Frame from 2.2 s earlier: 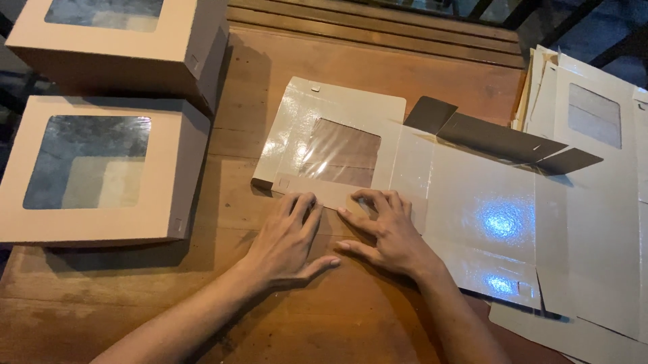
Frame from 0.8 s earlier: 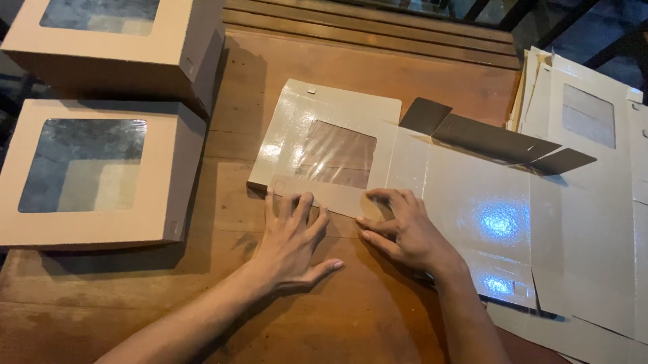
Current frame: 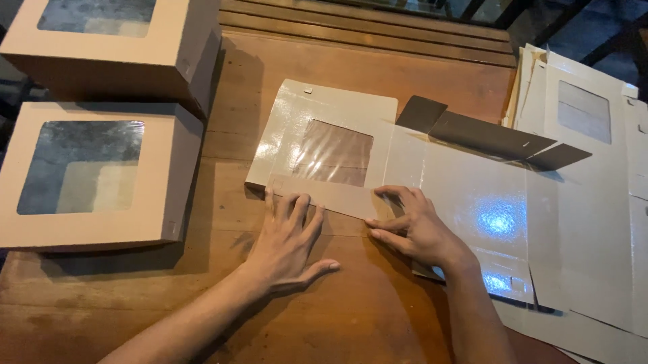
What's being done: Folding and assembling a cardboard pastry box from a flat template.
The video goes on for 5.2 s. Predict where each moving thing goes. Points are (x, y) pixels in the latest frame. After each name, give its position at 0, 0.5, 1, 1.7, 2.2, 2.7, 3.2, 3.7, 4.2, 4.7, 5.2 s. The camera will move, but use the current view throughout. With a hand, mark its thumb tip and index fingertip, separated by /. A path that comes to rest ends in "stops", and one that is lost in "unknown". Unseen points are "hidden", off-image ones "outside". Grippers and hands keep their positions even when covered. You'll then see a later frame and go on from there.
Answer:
unfolded cardboard pastry box template with window: (405, 170) (405, 170) (387, 163) stops
left hand: (340, 264)/(321, 212) (340, 263)/(320, 210) (322, 227)/(289, 183) (342, 217)/(335, 188) (339, 202)/(331, 174) (337, 197)/(326, 176) (341, 196)/(337, 175) (348, 197)/(339, 174) (349, 201)/(338, 177) (349, 200)/(338, 176) (355, 202)/(339, 176)
right hand: (373, 237)/(365, 226) (378, 237)/(371, 226) (357, 244)/(353, 214) (360, 230)/(358, 207) (367, 199)/(387, 158) (368, 195)/(373, 177) (358, 205)/(369, 184) (359, 212)/(372, 180) (361, 216)/(385, 170) stops

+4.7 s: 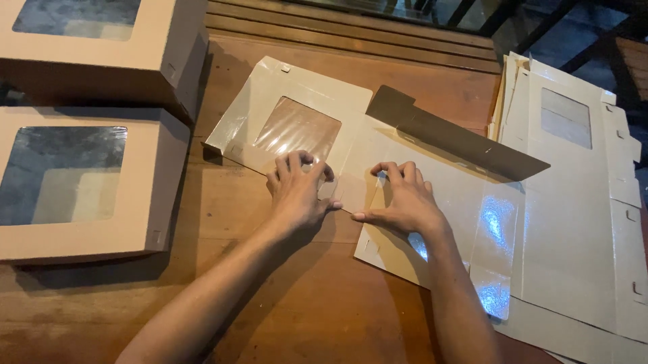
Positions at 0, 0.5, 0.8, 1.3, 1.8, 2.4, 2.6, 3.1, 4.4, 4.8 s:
unfolded cardboard pastry box template with window: (372, 168) (372, 166) (371, 168) (376, 168) (380, 172) (377, 176) (376, 176) (378, 169) (381, 173) (394, 169)
left hand: (339, 205)/(328, 182) (345, 207)/(329, 182) (344, 208)/(327, 180) (254, 168)/(239, 175) (240, 152)/(193, 138) (242, 156)/(196, 144) (251, 161)/(195, 145) (242, 169)/(238, 149) (259, 173)/(272, 182) (287, 184)/(287, 217)
right hand: (354, 221)/(376, 173) (352, 219)/(372, 175) (351, 222)/(371, 177) (356, 212)/(369, 205) (362, 242)/(362, 231) (336, 244)/(338, 186) (326, 265)/(318, 227) (320, 264)/(337, 173) (350, 221)/(351, 183) (370, 203)/(360, 181)

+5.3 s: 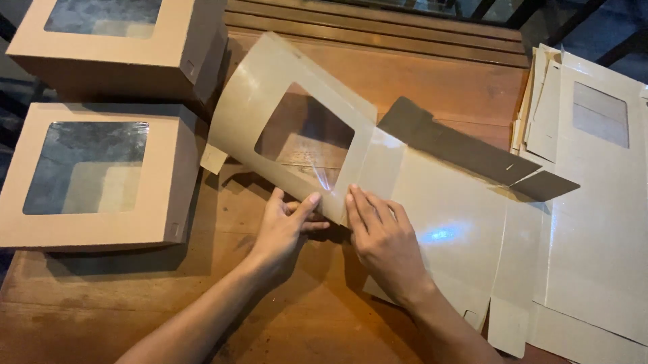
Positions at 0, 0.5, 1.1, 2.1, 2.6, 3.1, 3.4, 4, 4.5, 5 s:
left hand: (318, 194)/(300, 178) (313, 191)/(307, 191) (286, 175)/(306, 201) (278, 166)/(277, 200) (255, 153)/(266, 183) (242, 154)/(257, 182) (235, 151)/(247, 178) (282, 166)/(290, 203) (314, 185)/(317, 216) (321, 188)/(324, 214)
right hand: (355, 224)/(346, 199) (342, 219)/(338, 186) (335, 224)/(333, 193) (335, 223)/(336, 194) (332, 221)/(336, 193) (331, 223)/(333, 195) (330, 222)/(331, 196) (331, 223)/(333, 195) (333, 220)/(334, 193) (338, 230)/(360, 192)

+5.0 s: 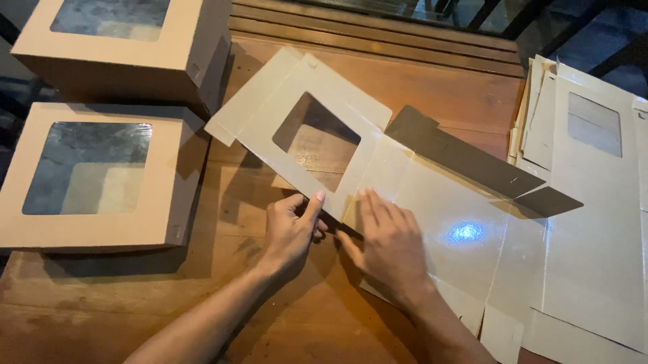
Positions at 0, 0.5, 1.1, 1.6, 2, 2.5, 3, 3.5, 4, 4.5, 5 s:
left hand: (322, 192)/(324, 217) (325, 190)/(327, 209) (358, 206)/(357, 223) (352, 208)/(349, 228) (352, 211)/(349, 231) (348, 209)/(348, 227) (349, 210)/(348, 229) (352, 212)/(351, 233) (295, 166)/(297, 180) (275, 158)/(269, 152) (277, 157)/(274, 154)
right hand: (338, 233)/(360, 196) (354, 227)/(368, 228) (361, 218)/(371, 225) (363, 222)/(365, 231) (362, 232)/(374, 239) (367, 241)/(378, 244) (367, 237)/(376, 243) (364, 230)/(369, 237) (375, 228)/(383, 241) (347, 229)/(371, 231) (341, 207)/(329, 185)

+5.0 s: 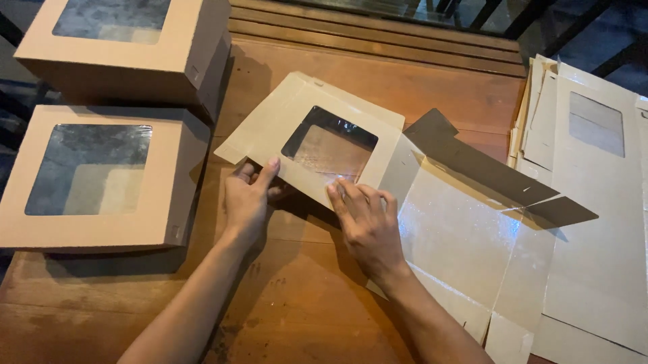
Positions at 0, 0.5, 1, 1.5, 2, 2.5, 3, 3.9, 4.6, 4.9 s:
unfolded cardboard pastry box template with window: (400, 188) (403, 186) (404, 185) (401, 184) (401, 183) (401, 184) (403, 183) (397, 181) (381, 177) (365, 184)
left hand: (276, 158)/(273, 155) (231, 151)/(230, 157) (230, 141)/(246, 155) (245, 151)/(248, 160) (230, 143)/(246, 156) (260, 147)/(269, 159) (289, 169)/(292, 183) (326, 187)/(330, 215) (326, 168)/(298, 161) (304, 155)/(290, 134)
right hand: (340, 208)/(327, 186) (341, 205)/(329, 186) (343, 208)/(321, 192) (343, 209)/(319, 194) (346, 211)/(319, 195) (346, 210)/(320, 194) (341, 209)/(323, 190) (338, 231)/(354, 185) (528, 200)/(579, 177) (515, 218)/(530, 191)

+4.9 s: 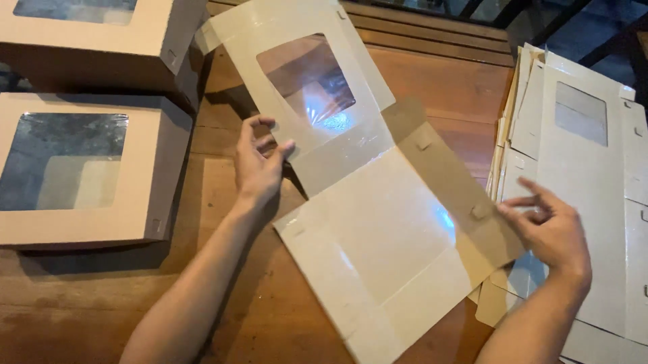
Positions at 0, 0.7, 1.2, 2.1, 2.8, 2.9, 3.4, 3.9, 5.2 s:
unfolded cardboard pastry box template with window: (354, 174) (336, 194) (342, 190) (341, 180) (344, 177) (341, 177) (353, 173) (371, 171) (410, 173)
left hand: (292, 145)/(277, 123) (304, 148)/(287, 113) (304, 144)/(275, 126) (294, 166)/(286, 171) (291, 169)/(278, 178) (291, 168)/(277, 179) (266, 130)/(278, 159) (262, 129)/(287, 124) (236, 136)/(311, 143)
right hand: (502, 207)/(517, 180) (443, 188)/(443, 168) (418, 202)/(434, 160) (418, 195)/(442, 151) (423, 191)/(450, 146) (421, 192)/(445, 146) (439, 189)/(461, 145) (457, 193)/(471, 152) (502, 184)/(522, 141)

